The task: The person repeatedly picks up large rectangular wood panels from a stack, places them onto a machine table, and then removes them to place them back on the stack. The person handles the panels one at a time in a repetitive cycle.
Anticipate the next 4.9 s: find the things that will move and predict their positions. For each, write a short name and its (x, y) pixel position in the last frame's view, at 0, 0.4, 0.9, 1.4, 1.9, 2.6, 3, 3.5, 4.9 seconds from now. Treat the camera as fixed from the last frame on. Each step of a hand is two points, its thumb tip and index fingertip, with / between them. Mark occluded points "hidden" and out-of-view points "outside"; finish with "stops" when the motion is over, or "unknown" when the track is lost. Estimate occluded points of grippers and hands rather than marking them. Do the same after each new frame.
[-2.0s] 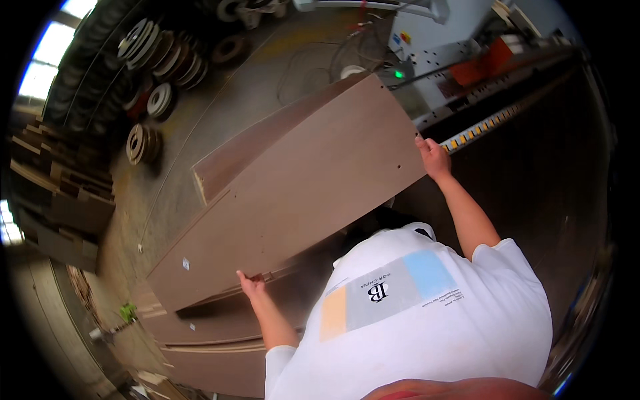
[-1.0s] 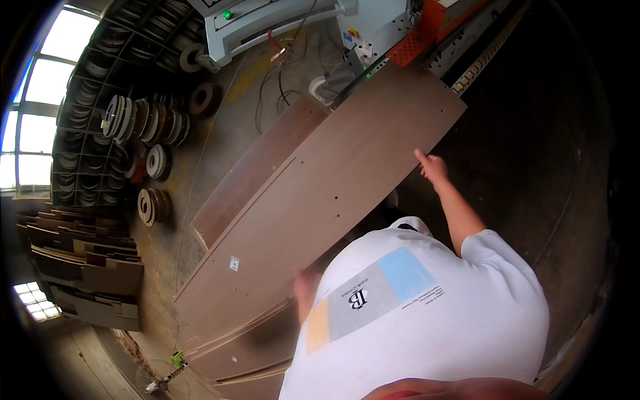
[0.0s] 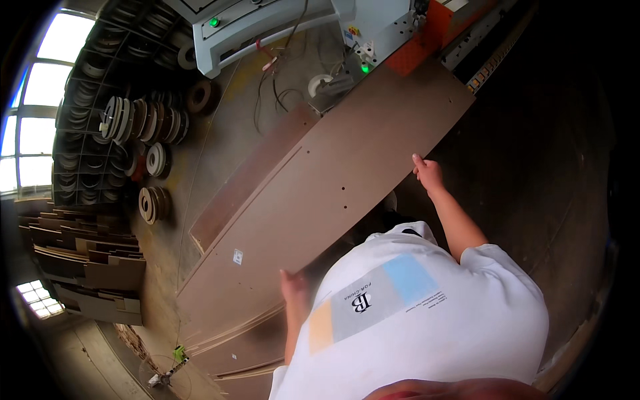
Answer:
long grooved brown wood panel with label: (328, 180) (354, 155) (357, 148) (354, 159) (346, 167) (360, 157) (360, 174) (393, 150) (445, 100)
left hand: (280, 270)/(291, 267) (297, 257)/(308, 255) (340, 236)/(346, 237) (342, 264)/(341, 262) (325, 287)/(328, 288) (325, 291)/(326, 291) (329, 294)/(329, 292) unknown
right hand: (415, 155)/(417, 173) (434, 135)/(436, 153) (455, 112)/(455, 128) (406, 160)/(415, 176) (361, 209)/(370, 219) (386, 185)/(393, 195) (344, 231)/(353, 237) (337, 230)/(343, 242) (388, 188)/(399, 195)

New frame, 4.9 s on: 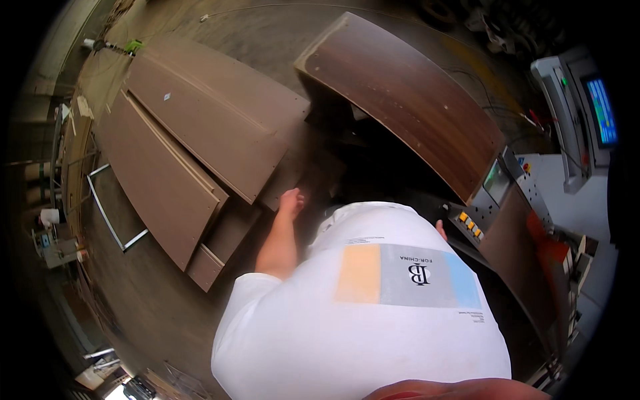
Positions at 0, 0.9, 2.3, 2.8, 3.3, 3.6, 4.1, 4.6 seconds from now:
long grooved brown wood panel with label: (205, 125) (204, 118) (358, 90) (372, 128) (428, 150) (434, 157) (423, 148) (432, 159)
left hand: (298, 189)/(300, 190) (249, 193)/(260, 191) (268, 103)/(277, 106) (273, 113)/(281, 117) (349, 141)/(352, 146) (357, 147)/(359, 154) (320, 107)/(328, 113) (333, 114)/(338, 123)
right hand: (444, 221)/(436, 232) (403, 204)/(409, 213) (496, 150)/(490, 160) (473, 221)/(464, 232) (485, 263)/(479, 275) (464, 239)/(451, 244) (453, 222)/(440, 227) (459, 225)/(447, 230)

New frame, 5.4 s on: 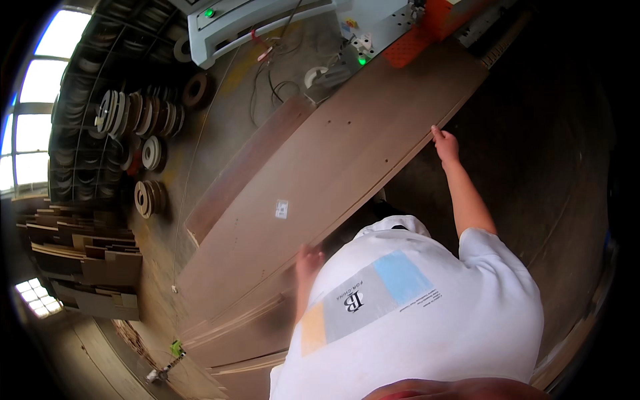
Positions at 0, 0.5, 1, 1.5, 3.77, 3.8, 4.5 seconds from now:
long grooved brown wood panel with label: (345, 155) (335, 176) (306, 192) (339, 157) (429, 86) (430, 82) (455, 65)
left hand: (302, 246)/(310, 243) (311, 247)/(323, 249) (293, 264)/(311, 268) (292, 249)/(290, 237) (341, 259)/(342, 257) (343, 258)/(343, 257) (332, 281)/(335, 279)
right hand: (433, 126)/(436, 141) (422, 137)/(427, 152) (368, 190)/(376, 202) (402, 152)/(406, 165) (394, 161)/(395, 180) (398, 158)/(397, 177) (402, 154)/(406, 165)

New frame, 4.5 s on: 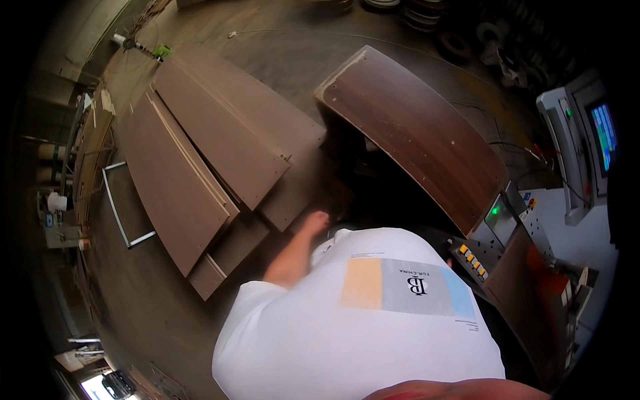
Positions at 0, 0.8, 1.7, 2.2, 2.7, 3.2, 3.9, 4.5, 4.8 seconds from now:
long plain brown wood panel with drilled holes: (215, 135) (223, 138) (231, 132) (265, 125) (333, 100) (377, 140) (436, 187) stops
left hand: (328, 216)/(329, 217) (255, 209)/(261, 212) (268, 208)/(278, 205) (331, 198)/(340, 192) (294, 130)/(301, 133) (290, 127)/(298, 129) (373, 180)/(375, 187) (328, 123)/(335, 128) (331, 133)/(337, 138)
right hand: (454, 259)/(445, 265) (411, 230)/(411, 236) (355, 187)/(356, 190) (343, 165)/(341, 164) (469, 131)/(464, 139) (489, 204)/(484, 219) (473, 274)/(463, 283) (456, 256)/(443, 261) (466, 254)/(452, 260)

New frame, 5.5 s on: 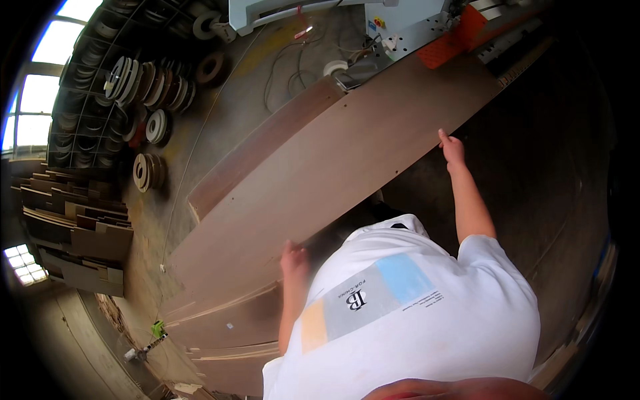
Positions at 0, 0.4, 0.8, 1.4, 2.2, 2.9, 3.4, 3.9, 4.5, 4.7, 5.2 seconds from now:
long plain brown wood panel with drilled holes: (340, 160) (329, 163) (292, 204) (294, 203) (324, 186) (403, 154) (438, 103) (472, 87) (479, 71) (473, 66) (508, 69)
left hand: (286, 242)/(292, 242) (322, 230)/(329, 231) (318, 221)/(309, 211) (227, 214)/(210, 215) (279, 237)/(259, 227) (328, 281)/(324, 276) (325, 260)/(321, 256) (344, 242)/(341, 239) (349, 249)/(347, 246) (353, 248)/(350, 246) (344, 268)/(345, 266)
right hand: (440, 130)/(442, 147) (453, 118)/(455, 125) (404, 160)/(414, 175) (411, 200)/(421, 211) (353, 212)/(365, 220) (341, 208)/(345, 220) (373, 180)/(376, 194) (408, 154)/(407, 170) (447, 124)/(442, 133) (461, 114)/(454, 122) (404, 166)/(405, 174)

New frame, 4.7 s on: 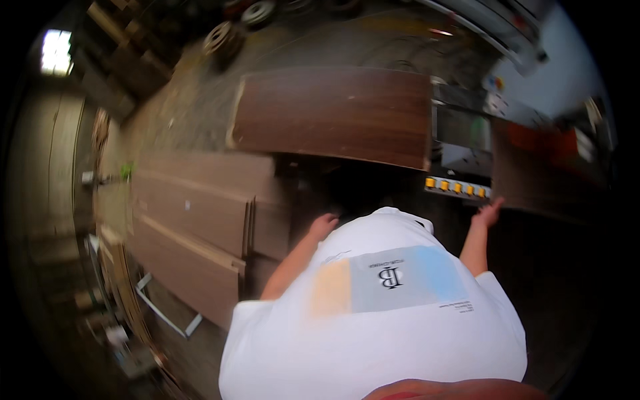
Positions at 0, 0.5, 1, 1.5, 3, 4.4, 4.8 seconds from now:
long plain brown wood panel with drilled holes: (540, 170) (563, 198) hidden hidden hidden hidden hidden
shorter brown wood panel with label: (193, 210) (193, 210) (193, 210) (203, 214) (220, 211) (255, 148) (279, 154)
left hand: (336, 221)/(335, 217) (315, 231)/(316, 231) (278, 237)/(280, 237) (252, 246)/(249, 245) (269, 254)/(281, 254) (227, 196)/(235, 194) (235, 198)/(243, 196)
right hand: (501, 198)/(491, 198) (428, 194)/(422, 202) (370, 194)/(378, 199) (370, 200)/(379, 202) (359, 196)/(367, 198) (324, 120)/(330, 131) (374, 162)/(378, 170)

